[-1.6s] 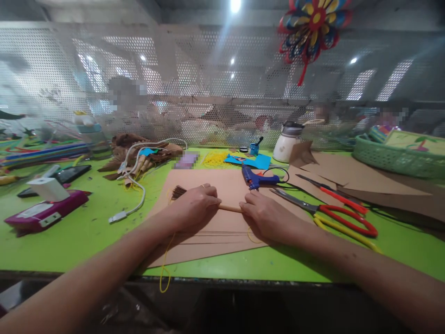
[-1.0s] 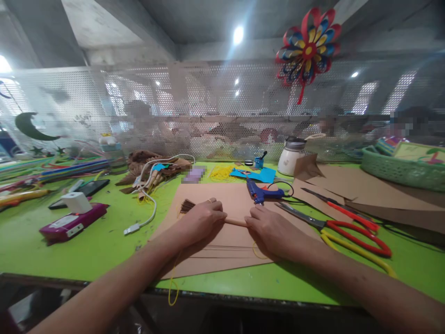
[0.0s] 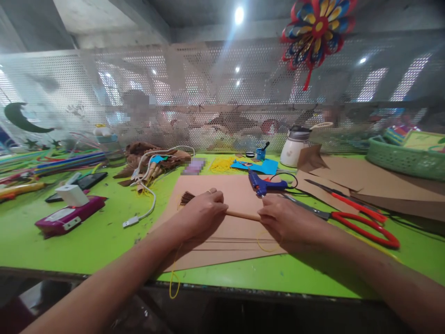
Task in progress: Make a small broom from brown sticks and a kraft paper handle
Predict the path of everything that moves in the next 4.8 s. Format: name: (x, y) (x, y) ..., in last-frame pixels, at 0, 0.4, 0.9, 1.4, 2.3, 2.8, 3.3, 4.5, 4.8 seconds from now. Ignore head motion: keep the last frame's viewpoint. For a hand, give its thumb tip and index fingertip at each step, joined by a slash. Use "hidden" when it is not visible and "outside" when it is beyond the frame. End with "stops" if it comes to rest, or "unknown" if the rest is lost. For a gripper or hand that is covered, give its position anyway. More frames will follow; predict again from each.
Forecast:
small brown broom with kraft paper handle: (227, 212) (228, 211) (227, 211) (226, 211) (224, 210) (223, 205) hidden (240, 166) (237, 171)
left hand: (224, 210)/(224, 215) (224, 208)/(224, 214) (223, 208)/(222, 216) (226, 208)/(223, 216) (221, 210)/(219, 216) (224, 209)/(232, 196) (218, 184)/(221, 185) (253, 180)/(252, 179) (249, 179)/(248, 178)
right hand: (265, 220)/(272, 229) (266, 219)/(273, 229) (265, 220)/(272, 229) (265, 222)/(271, 229) (257, 216)/(264, 224) (257, 212)/(259, 216) unknown

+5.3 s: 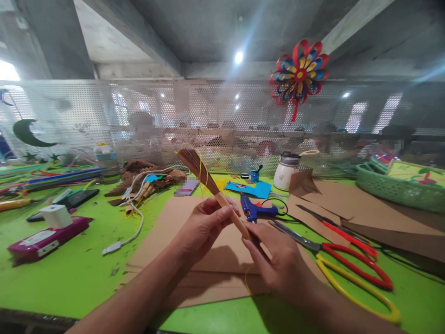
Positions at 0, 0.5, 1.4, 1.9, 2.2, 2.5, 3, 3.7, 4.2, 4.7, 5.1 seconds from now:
right hand: (249, 245)/(238, 230) (250, 245)/(241, 224) (249, 246)/(240, 233) (250, 248)/(247, 241) (253, 246)/(249, 239) (253, 244)/(248, 239) (251, 247)/(244, 231) (248, 243)/(243, 228) (243, 248)/(241, 228) (252, 239)/(244, 225) (251, 237)/(246, 220)

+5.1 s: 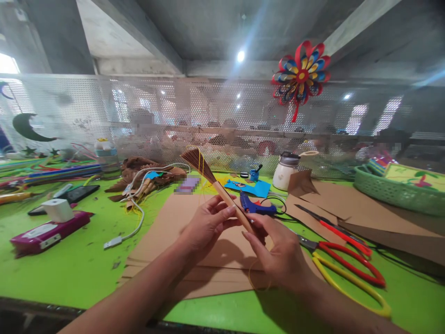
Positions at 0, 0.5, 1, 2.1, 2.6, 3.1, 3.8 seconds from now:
small brown broom with kraft paper handle: (224, 194) (223, 195) (221, 193) (212, 188) (210, 189) (219, 194) (217, 192)
blue hot glue gun: (252, 207) (252, 207) (252, 207) (248, 209) (270, 189) (266, 210) (263, 211)
left hand: (237, 208)/(235, 200) (236, 209)/(238, 203) (235, 208)/(240, 207) (222, 196)/(225, 196) (220, 197)/(223, 196) (226, 201)/(230, 198) (225, 200)/(229, 198)
right hand: (250, 234)/(245, 217) (248, 236)/(242, 228) (246, 233)/(247, 218) (254, 214)/(249, 207) (266, 200)/(261, 195) (268, 224)/(259, 223) (265, 225)/(257, 224)

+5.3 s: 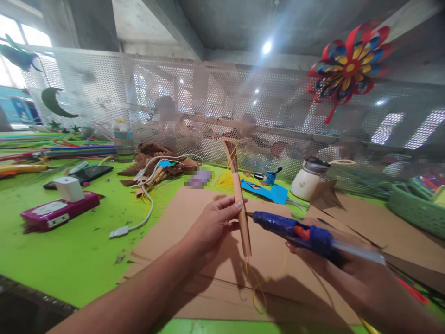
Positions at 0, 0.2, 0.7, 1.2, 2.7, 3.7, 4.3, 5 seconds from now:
small brown broom with kraft paper handle: (238, 194) (236, 192) (234, 191) (234, 191) (251, 205) (226, 187) (231, 190) (225, 206)
blue hot glue gun: (299, 233) (298, 236) (299, 243) (301, 244) (308, 221) hidden (265, 206) (271, 218)
left hand: (247, 203)/(251, 201) (245, 201)/(248, 202) (244, 200)/(246, 198) (244, 201)/(246, 199) (257, 216)/(262, 215) (236, 195)/(236, 194) (245, 202)/(244, 203) (242, 217)/(239, 219)
right hand: (300, 249)/(291, 245) (300, 251)/(290, 246) (301, 260)/(287, 252) (305, 263)/(288, 253) (306, 238)/(296, 233) unknown

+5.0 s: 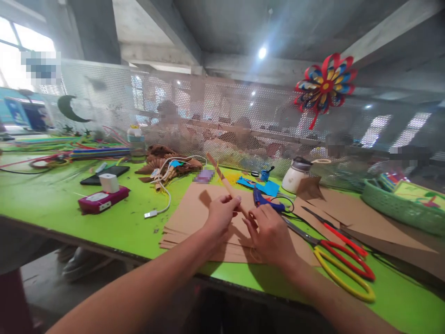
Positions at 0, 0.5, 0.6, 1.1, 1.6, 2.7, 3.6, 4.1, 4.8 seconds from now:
small brown broom with kraft paper handle: (230, 191) (225, 208) (224, 212) (226, 223) stops
left hand: (243, 198)/(240, 201) (239, 213)/(238, 220) (239, 218)/(237, 224) (231, 224)/(232, 229) (230, 218)/(231, 226) (228, 220)/(230, 223) (227, 220)/(230, 224) (225, 221)/(227, 225) (225, 221)/(226, 226)
right hand: (247, 219)/(247, 220) (248, 231)/(250, 236) (249, 231)/(251, 238) (250, 235)/(253, 242) (250, 230)/(248, 235) (249, 231)/(251, 239) (248, 234)/(249, 239) (246, 234)/(250, 243) (248, 235)/(250, 243)

